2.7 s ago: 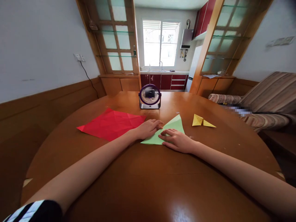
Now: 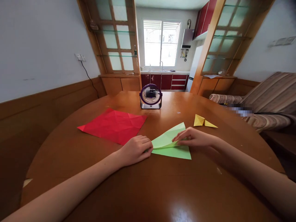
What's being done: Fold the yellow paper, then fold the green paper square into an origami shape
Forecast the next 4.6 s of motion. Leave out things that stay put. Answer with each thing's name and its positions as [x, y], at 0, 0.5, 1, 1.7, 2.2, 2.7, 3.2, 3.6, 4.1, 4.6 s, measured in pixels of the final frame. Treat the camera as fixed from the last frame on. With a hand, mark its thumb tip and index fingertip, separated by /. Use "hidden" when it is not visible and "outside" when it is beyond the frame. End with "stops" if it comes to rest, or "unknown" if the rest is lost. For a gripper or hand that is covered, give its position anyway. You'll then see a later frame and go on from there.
left hand: [152, 149]/[152, 151] [150, 145]/[150, 147] [147, 148]/[143, 148] [146, 147]/[145, 148] [157, 153]/[162, 140] [162, 160]/[162, 142] [155, 150]/[159, 144] [147, 146]/[147, 147] [147, 148]/[146, 147] [141, 151]/[138, 148]
right hand: [178, 145]/[174, 146] [173, 134]/[175, 137] [171, 133]/[172, 134] [170, 132]/[169, 126] [169, 132]/[169, 126] [169, 136]/[164, 134] [166, 143]/[161, 142] [166, 143]/[161, 142] [165, 149]/[156, 145] [165, 150]/[156, 145]

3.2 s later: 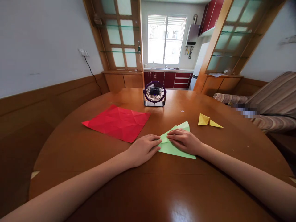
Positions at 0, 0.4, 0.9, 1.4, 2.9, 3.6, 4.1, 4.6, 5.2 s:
green origami paper: [175, 142] [175, 143] [174, 143] [174, 143] [178, 144] [179, 144] [179, 144] [180, 141] [182, 141]
left hand: [160, 147]/[164, 142] [152, 143]/[152, 145] [152, 145]/[151, 144] [146, 149]/[143, 145] [158, 152]/[158, 152] [161, 150]/[162, 147] [161, 150]/[160, 148] [160, 148]/[160, 147] [179, 163]/[177, 141]
right hand: [172, 141]/[166, 140] [172, 141]/[166, 140] [171, 147]/[161, 143] [170, 148]/[161, 143] [176, 131]/[174, 129] [180, 125]/[177, 124] [180, 128]/[176, 124] [180, 130]/[178, 121] [179, 129]/[178, 122]

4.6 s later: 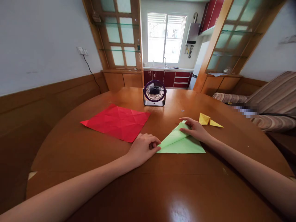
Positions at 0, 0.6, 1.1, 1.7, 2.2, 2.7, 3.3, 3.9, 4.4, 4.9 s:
left hand: [161, 148]/[160, 147] [180, 163]/[178, 141] [180, 166]/[177, 141] [180, 165]/[177, 141] [180, 165]/[177, 141] [180, 166]/[177, 141] [179, 164]/[176, 143] [178, 160]/[170, 148] [169, 158]/[167, 149] [155, 150]/[144, 156]
right hand: [180, 129]/[179, 121] [180, 129]/[179, 122] [179, 128]/[178, 124] [180, 129]/[176, 130] stops

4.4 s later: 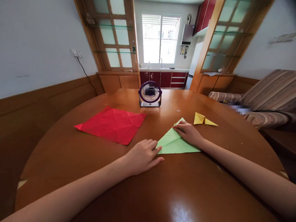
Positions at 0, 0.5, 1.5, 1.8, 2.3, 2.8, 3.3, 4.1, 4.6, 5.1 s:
green origami paper: [176, 141] [175, 141] [176, 141] [176, 141] [178, 140] [178, 141] [177, 141] [178, 139] [171, 131] [167, 127]
left hand: [164, 159]/[162, 150] [150, 152]/[138, 158] [161, 160]/[165, 150] [168, 163]/[170, 146] [182, 160]/[178, 140] [169, 153]/[167, 150] [154, 147]/[149, 156] [158, 149]/[158, 145] [152, 133]/[149, 129] [156, 133]/[154, 130]
right hand: [175, 129]/[172, 130] [175, 129]/[172, 130] [175, 129]/[172, 130] [176, 129]/[172, 130] [176, 128]/[173, 129] [176, 128]/[173, 129] [177, 128]/[173, 129] [179, 123]/[178, 114] [183, 120]/[181, 114] [183, 121]/[183, 120]

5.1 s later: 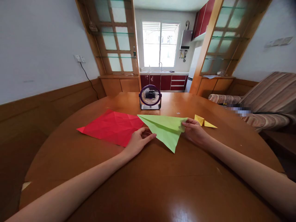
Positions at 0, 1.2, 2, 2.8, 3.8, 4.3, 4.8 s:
green origami paper: [167, 129] [163, 137] [163, 136] [163, 141] [159, 138] [155, 142] [153, 144]
red creased paper sheet: [114, 127] [114, 127] [114, 127] [98, 132] [102, 129] stops
left hand: [156, 135]/[154, 133] [152, 150]/[156, 135] [158, 151]/[156, 146] [126, 127]/[125, 132] [143, 126]/[140, 129] [139, 127]/[138, 119] [135, 140]/[137, 131]
right hand: [182, 124]/[182, 122] [183, 125]/[183, 123] [174, 136]/[170, 135] [178, 135]/[170, 132] [168, 138]/[167, 133] [165, 137]/[161, 131] [163, 129]/[164, 128]

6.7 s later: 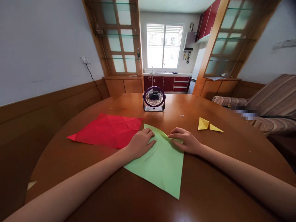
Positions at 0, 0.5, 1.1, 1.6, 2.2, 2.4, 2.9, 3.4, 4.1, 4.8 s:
left hand: [156, 140]/[155, 137] [156, 139]/[161, 130] [153, 139]/[159, 134] [154, 141]/[160, 135] [154, 142]/[159, 136] [153, 143]/[159, 136] [154, 143]/[159, 136] [154, 141]/[157, 134] [156, 140]/[153, 130] [157, 139]/[153, 127]
right hand: [173, 141]/[167, 139] [171, 144]/[164, 141] [171, 159]/[162, 151] [172, 164]/[162, 156] [173, 166]/[163, 159] [173, 167]/[163, 160] [172, 164]/[161, 156] [169, 157]/[159, 151] [169, 159]/[160, 152] [169, 159]/[160, 153]

